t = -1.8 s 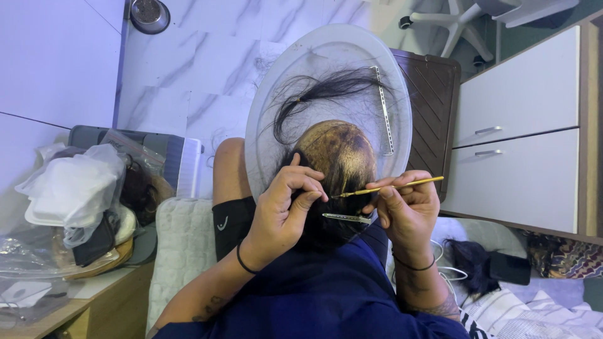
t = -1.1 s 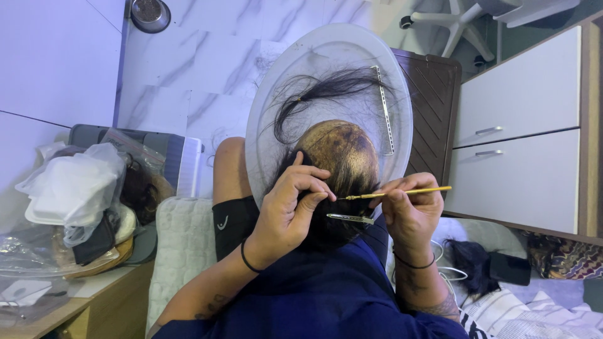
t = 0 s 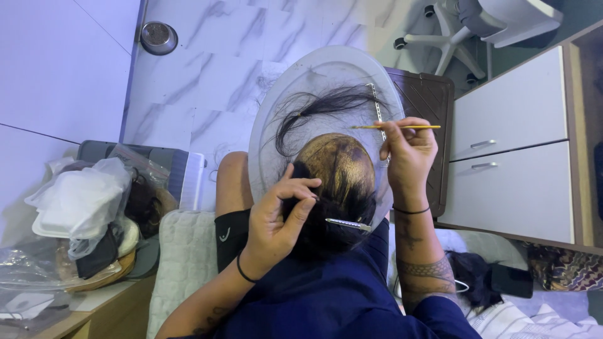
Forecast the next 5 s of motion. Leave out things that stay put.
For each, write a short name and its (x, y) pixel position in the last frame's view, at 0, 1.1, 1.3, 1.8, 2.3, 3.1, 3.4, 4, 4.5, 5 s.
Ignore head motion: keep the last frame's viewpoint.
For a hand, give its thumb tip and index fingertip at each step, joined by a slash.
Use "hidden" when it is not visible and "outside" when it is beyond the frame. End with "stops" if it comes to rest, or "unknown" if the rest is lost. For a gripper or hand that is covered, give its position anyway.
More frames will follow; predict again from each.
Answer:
yellow-handled ventilating needle: (396, 127) (401, 150) (415, 163) (395, 199) (392, 202) (379, 189) (379, 189) (386, 195) (391, 183) (392, 145)
left hand: (311, 199)/(310, 199) (337, 232)/(334, 233) (338, 233)/(335, 234) (338, 235)/(334, 235) (337, 235)/(333, 235) (318, 208)/(314, 203) (312, 202)/(310, 201) stops
right hand: (389, 122)/(399, 123) (391, 146)/(401, 149) (404, 158)/(413, 158) (386, 201)/(403, 196) (381, 202)/(398, 198) (373, 193)/(384, 183) (374, 192)/(385, 183) (381, 196)/(394, 189) (384, 186)/(398, 181) (385, 142)/(398, 142)

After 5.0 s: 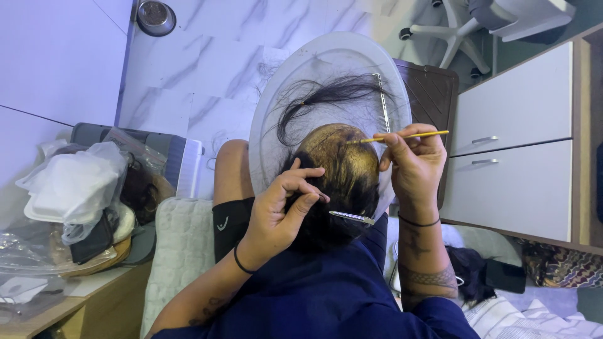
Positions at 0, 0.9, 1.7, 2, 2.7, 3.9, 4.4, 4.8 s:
yellow-handled ventilating needle: (398, 137) (397, 190) (385, 183) (385, 183) (393, 188) (448, 147) (396, 231) (388, 236)
left hand: (316, 193)/(314, 195) (342, 229)/(340, 227) (337, 227)/(334, 226) (323, 196)/(319, 193) (322, 195)/(320, 198) (327, 219)/(321, 217) (343, 245)/(340, 243) (307, 238)/(313, 239)
right hand: (391, 134)/(404, 134) (389, 192)/(404, 187) (381, 184)/(392, 178) (381, 186)/(392, 177) (388, 190)/(401, 184) (444, 147)/(420, 152) (361, 246)/(358, 245) (375, 228)/(362, 221)

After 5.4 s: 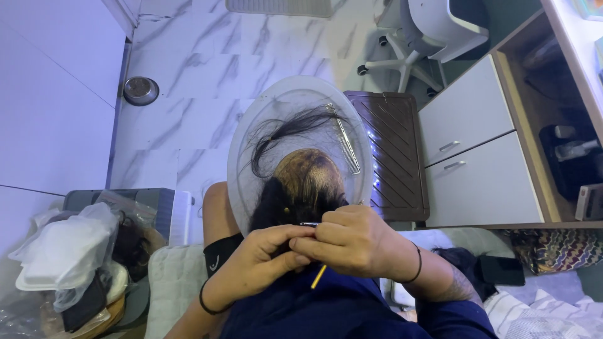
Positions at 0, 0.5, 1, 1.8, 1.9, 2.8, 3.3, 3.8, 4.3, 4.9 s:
yellow-handled ventilating needle: (328, 258) (342, 246) (398, 201) (368, 196) (369, 197) (355, 191) (353, 194) (355, 194) (353, 196) (357, 191)
left hand: (307, 260)/(318, 232) (301, 238)/(305, 234) (294, 223)/(292, 222) (317, 232)/(316, 235) (318, 232)/(317, 234) (318, 232)/(315, 234) (303, 217)/(301, 216) (301, 205)/(298, 204) (306, 209)/(302, 209) (305, 203)/(304, 205)
right hand: (308, 247)/(295, 241) (320, 231)/(309, 229) (421, 186)/(381, 189) (367, 197)/(368, 198) (368, 197)/(369, 198) (357, 189)/(362, 187) (354, 195)/(360, 189) (354, 195)/(362, 187) (354, 197)/(361, 189) (358, 192)/(366, 184)

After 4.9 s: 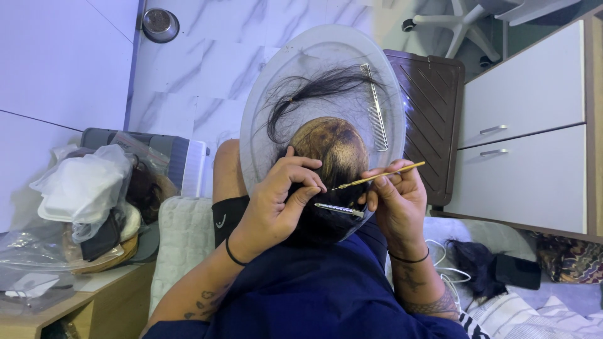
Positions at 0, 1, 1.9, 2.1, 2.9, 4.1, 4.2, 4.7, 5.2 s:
yellow-handled ventilating needle: (381, 175) (396, 167) (385, 178) (384, 181) (373, 174) (377, 181) (380, 181) (382, 180) (398, 137)
left hand: (319, 187)/(317, 189) (321, 189)/(319, 190) (319, 214)/(315, 214) (319, 214)/(316, 215) (313, 209)/(308, 209) (303, 186)/(302, 189) (303, 184)/(303, 188) (306, 184)/(304, 188) (309, 200)/(307, 202)
right hand: (381, 177)/(393, 169) (393, 168)/(407, 166) (382, 180)/(397, 172) (377, 184)/(395, 177) (367, 177)/(380, 171) (375, 185)/(388, 178) (378, 184)/(390, 179) (379, 179)/(391, 177) (392, 136)/(403, 136)

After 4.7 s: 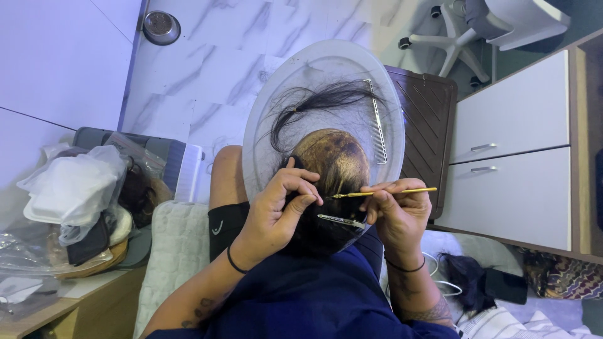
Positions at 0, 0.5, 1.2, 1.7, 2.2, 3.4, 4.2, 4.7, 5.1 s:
yellow-handled ventilating needle: (384, 192) (400, 151) (385, 191) (379, 185) (377, 188) (384, 193) (392, 160) (415, 142) (389, 192)
left hand: (314, 195)/(312, 198) (317, 210)/(315, 212) (332, 231)/(327, 229) (333, 232)/(328, 231) (314, 200)/(309, 197) (315, 198)/(313, 201) (315, 198)/(312, 199) (328, 235)/(325, 239) (328, 235)/(324, 239)
right hand: (381, 191)/(394, 190) (395, 150)/(406, 151) (382, 194)/(396, 187) (378, 186)/(388, 181) (371, 190)/(382, 182) (377, 196)/(393, 191) (385, 159)/(397, 156) (411, 137)/(409, 141) (383, 196)/(396, 193)

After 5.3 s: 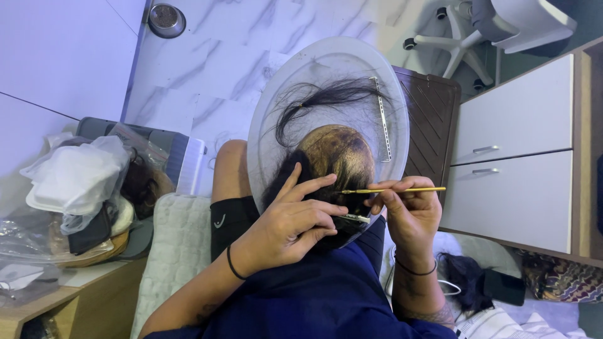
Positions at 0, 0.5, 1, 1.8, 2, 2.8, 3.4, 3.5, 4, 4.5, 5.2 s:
yellow-handled ventilating needle: (393, 190) (388, 183) (382, 184) (382, 184) (384, 183) (390, 183) (388, 187) (387, 186) (387, 193) (400, 166) (393, 188)
left hand: (333, 229)/(329, 232) (333, 229)/(330, 232) (326, 217)/(322, 217) (313, 190)/(313, 193) (318, 189)/(316, 192) (326, 188)/(323, 191) (320, 186)/(318, 191) (320, 187)/(318, 191) (323, 189)/(321, 193) (324, 191)/(322, 194) (341, 224)/(337, 223)
right hand: (386, 194)/(400, 192) (384, 183)/(391, 182) (378, 188)/(387, 183) (378, 186)/(388, 179) (382, 185)/(393, 177) (386, 185)/(400, 180) (383, 187)/(398, 183) (383, 187)/(398, 182) (384, 195)/(397, 191) (393, 163)/(405, 161) (390, 188)/(398, 183)

